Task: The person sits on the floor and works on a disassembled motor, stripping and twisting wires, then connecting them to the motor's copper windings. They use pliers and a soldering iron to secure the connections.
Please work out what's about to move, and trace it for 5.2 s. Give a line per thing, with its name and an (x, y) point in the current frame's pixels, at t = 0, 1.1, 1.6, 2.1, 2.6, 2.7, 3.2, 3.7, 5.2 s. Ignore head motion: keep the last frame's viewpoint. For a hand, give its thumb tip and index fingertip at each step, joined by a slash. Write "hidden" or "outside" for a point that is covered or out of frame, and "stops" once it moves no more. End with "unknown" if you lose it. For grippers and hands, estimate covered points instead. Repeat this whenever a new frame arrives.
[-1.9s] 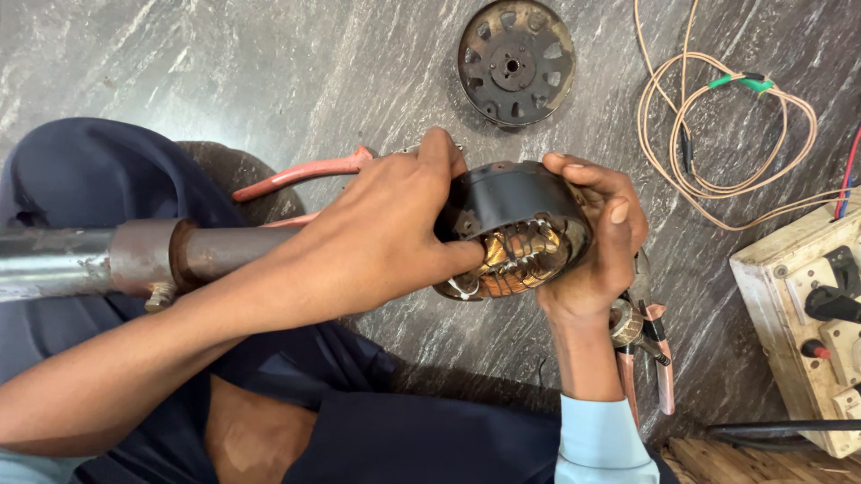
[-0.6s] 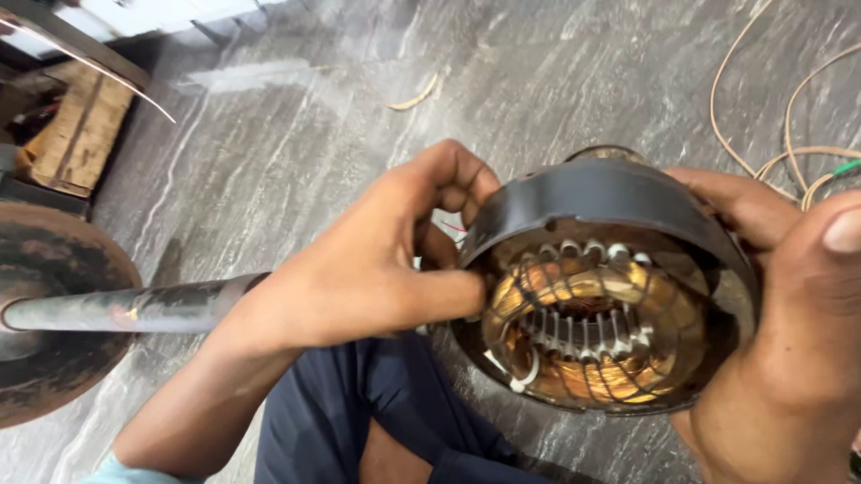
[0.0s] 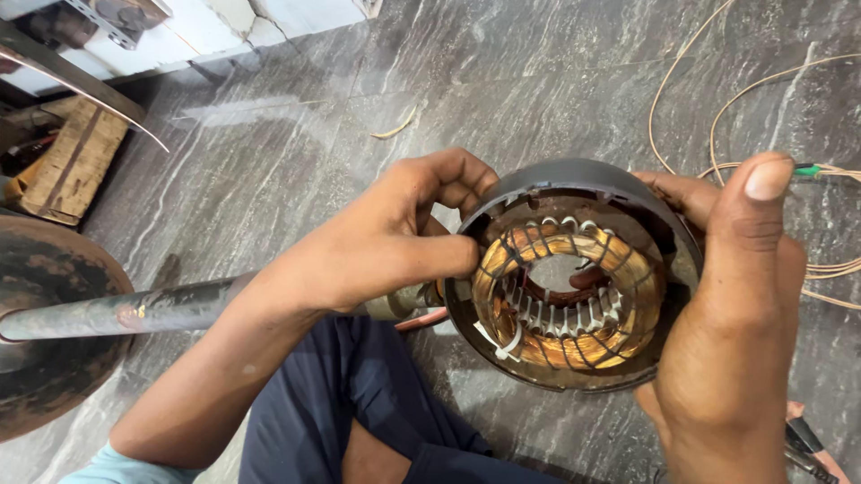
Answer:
black motor housing with copper windings: (568, 276) (538, 267) (546, 245) (551, 273) (542, 280) (542, 280) (537, 277) (537, 273) (528, 302)
metal fan stand pole: (175, 308) (238, 219) (271, 177) (296, 175) (319, 174) (323, 174) (344, 184) stops
left hand: (468, 256)/(501, 205) (499, 197)/(499, 221) (497, 184)/(476, 210) (503, 251)/(502, 231) (522, 220)/(487, 239) (524, 222)/(489, 241) (417, 231)/(405, 209) (484, 279)/(503, 266) (495, 286)/(490, 284)
right hand: (789, 159)/(616, 197) (693, 237)/(566, 191) (671, 196)/(580, 214) (628, 234)/(577, 241) (599, 255)/(553, 263) (601, 255)/(553, 265) (593, 265)/(550, 275) (594, 272)/(546, 290) (566, 258)/(595, 274)

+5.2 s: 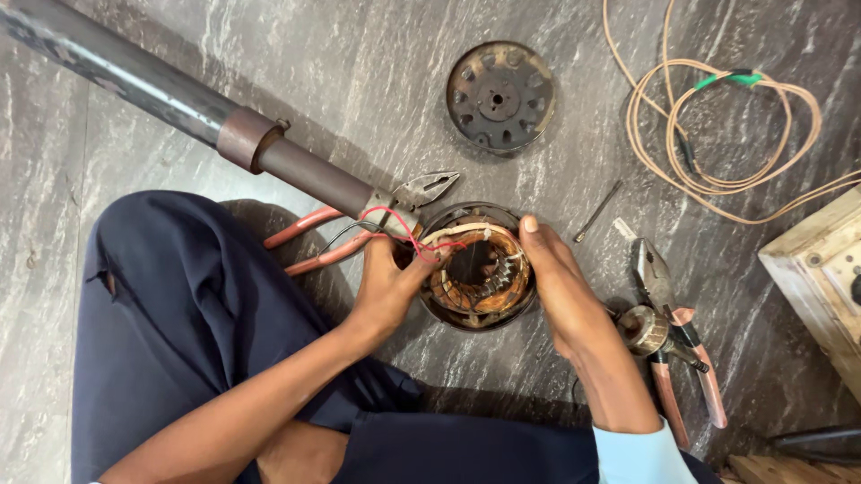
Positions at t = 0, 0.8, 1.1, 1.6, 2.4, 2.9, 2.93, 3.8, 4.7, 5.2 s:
black motor housing with copper windings: (476, 266) (488, 254) (489, 252) (492, 252) (489, 247) (487, 251) (488, 251) (484, 259) stops
left hand: (440, 250)/(428, 242) (446, 262)/(439, 224) (443, 264)/(435, 215) (445, 262)/(438, 214) (443, 256)/(435, 210) (445, 254)/(432, 214) (444, 254)/(431, 214) (448, 255)/(440, 226) (451, 257)/(452, 236) (450, 252)/(447, 232)
right hand: (531, 223)/(536, 224) (536, 232)/(526, 211) (536, 232)/(533, 212) (537, 230)/(533, 211) (530, 232)/(530, 209) (531, 229)/(527, 211) (531, 229)/(527, 211) (503, 288)/(507, 269) (448, 304)/(463, 282) (494, 322)/(490, 288)

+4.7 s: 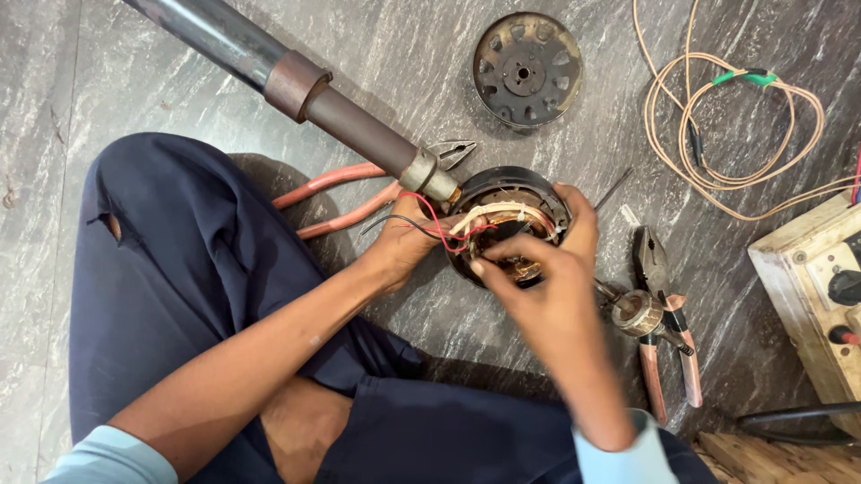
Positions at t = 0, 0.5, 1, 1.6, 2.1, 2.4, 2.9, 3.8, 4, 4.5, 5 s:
black motor housing with copper windings: (509, 226) (510, 228) (507, 228) (511, 229) (509, 230) (510, 228) (507, 230) (505, 259) (504, 260) (499, 270) (498, 273)
metal fan stand pole: (256, 59) (256, 59) (256, 59) (256, 59) (256, 59) (256, 59) (256, 59) (256, 22) (270, 35) (275, 30) (283, 29)
left hand: (476, 225)/(474, 204) (477, 220)/(471, 200) (476, 222)/(475, 204) (474, 224)/(470, 197) (476, 223)/(472, 204) (472, 218)/(466, 200) (467, 197)/(457, 192) (453, 180)/(450, 182) (456, 184)/(474, 191) (448, 181)/(464, 210) (448, 194)/(458, 213)
right hand: (478, 272)/(494, 250) (519, 291)/(518, 258) (511, 292)/(515, 259) (526, 277)/(523, 255) (525, 272)/(525, 254) (556, 238)/(557, 227) (548, 207)/(537, 192) (550, 201)/(524, 234) (549, 204)/(520, 235) (544, 214)/(522, 232) (537, 218)/(528, 236)

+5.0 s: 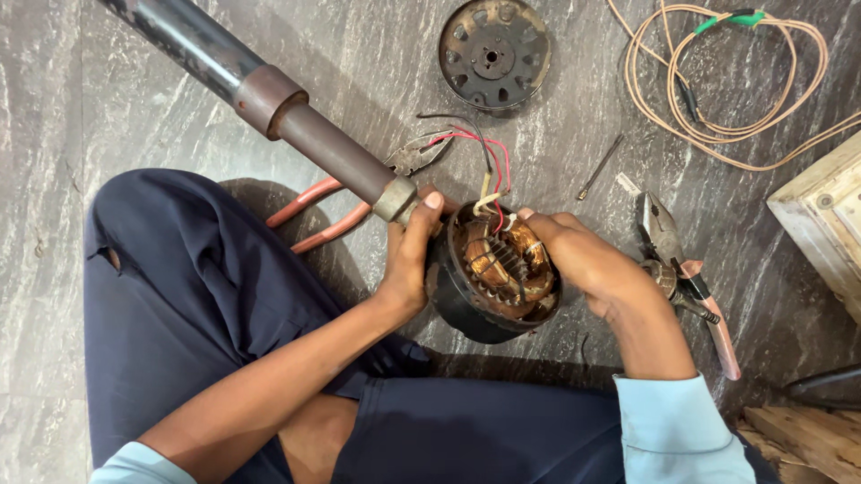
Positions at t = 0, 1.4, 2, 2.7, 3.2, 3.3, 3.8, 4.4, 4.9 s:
metal fan stand pole: (235, 73) (222, 86) (230, 91) (233, 98) (239, 100) stops
right hand: (526, 211)/(525, 230) (526, 228)/(524, 214) (527, 228)/(524, 215) (528, 243)/(529, 224) (528, 237)/(522, 221) (529, 235)/(522, 221) (531, 229)/(528, 220) (513, 256)/(537, 221) (518, 250)/(531, 221)

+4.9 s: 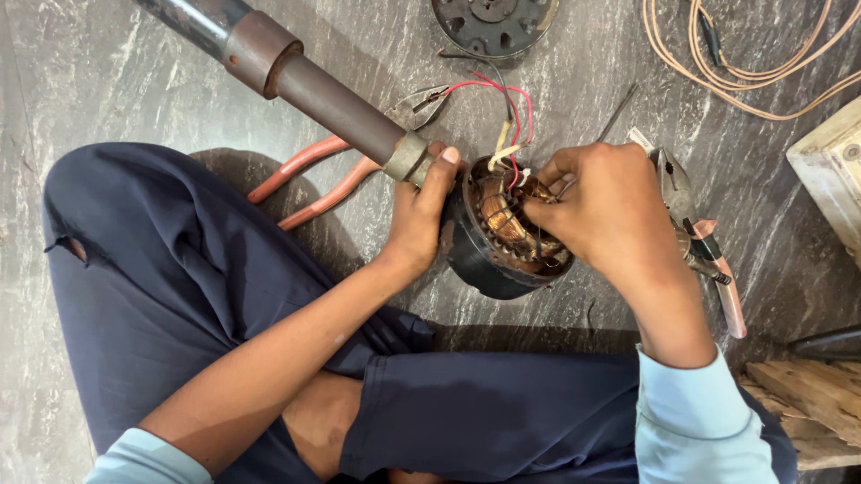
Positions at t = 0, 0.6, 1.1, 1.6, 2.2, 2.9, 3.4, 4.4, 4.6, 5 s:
metal fan stand pole: (248, 43) (264, 52) (273, 64) (285, 73) (257, 50) (254, 45) (250, 47) (270, 63) (270, 68) (263, 52)
right hand: (534, 207)/(547, 177) (536, 202)/(547, 173) (554, 188)/(548, 176) (555, 219)/(544, 196) (589, 208)/(544, 200) (553, 186)/(545, 166) (539, 208)/(543, 168) (567, 194)/(547, 176) (546, 197)/(536, 167) (531, 191)/(531, 159)

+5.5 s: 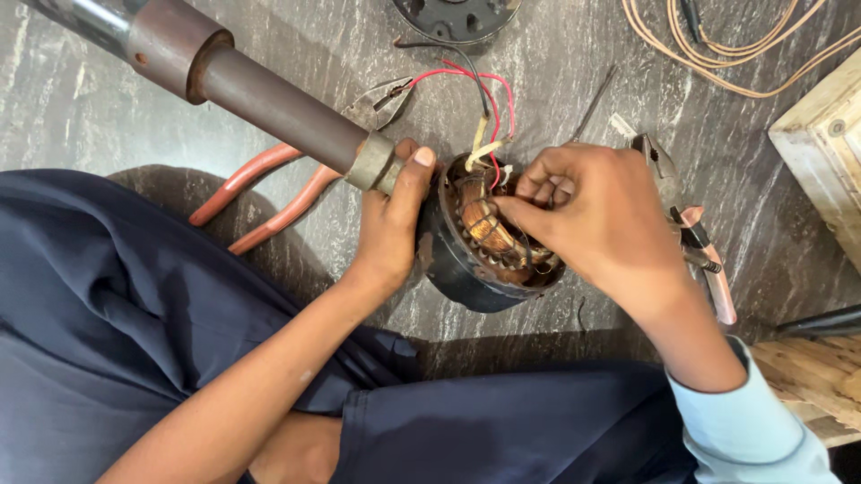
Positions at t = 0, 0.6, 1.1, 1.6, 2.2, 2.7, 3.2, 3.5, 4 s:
metal fan stand pole: (178, 48) (179, 51) (170, 51) (167, 53) (169, 52) (164, 53) stops
right hand: (508, 206)/(528, 193) (525, 202)/(535, 188) (525, 214)/(523, 187) (497, 193)/(508, 164) (499, 197)/(521, 175) (509, 194)/(521, 174) (497, 195)/(512, 181) (511, 189)/(510, 163) (517, 192)/(514, 174)

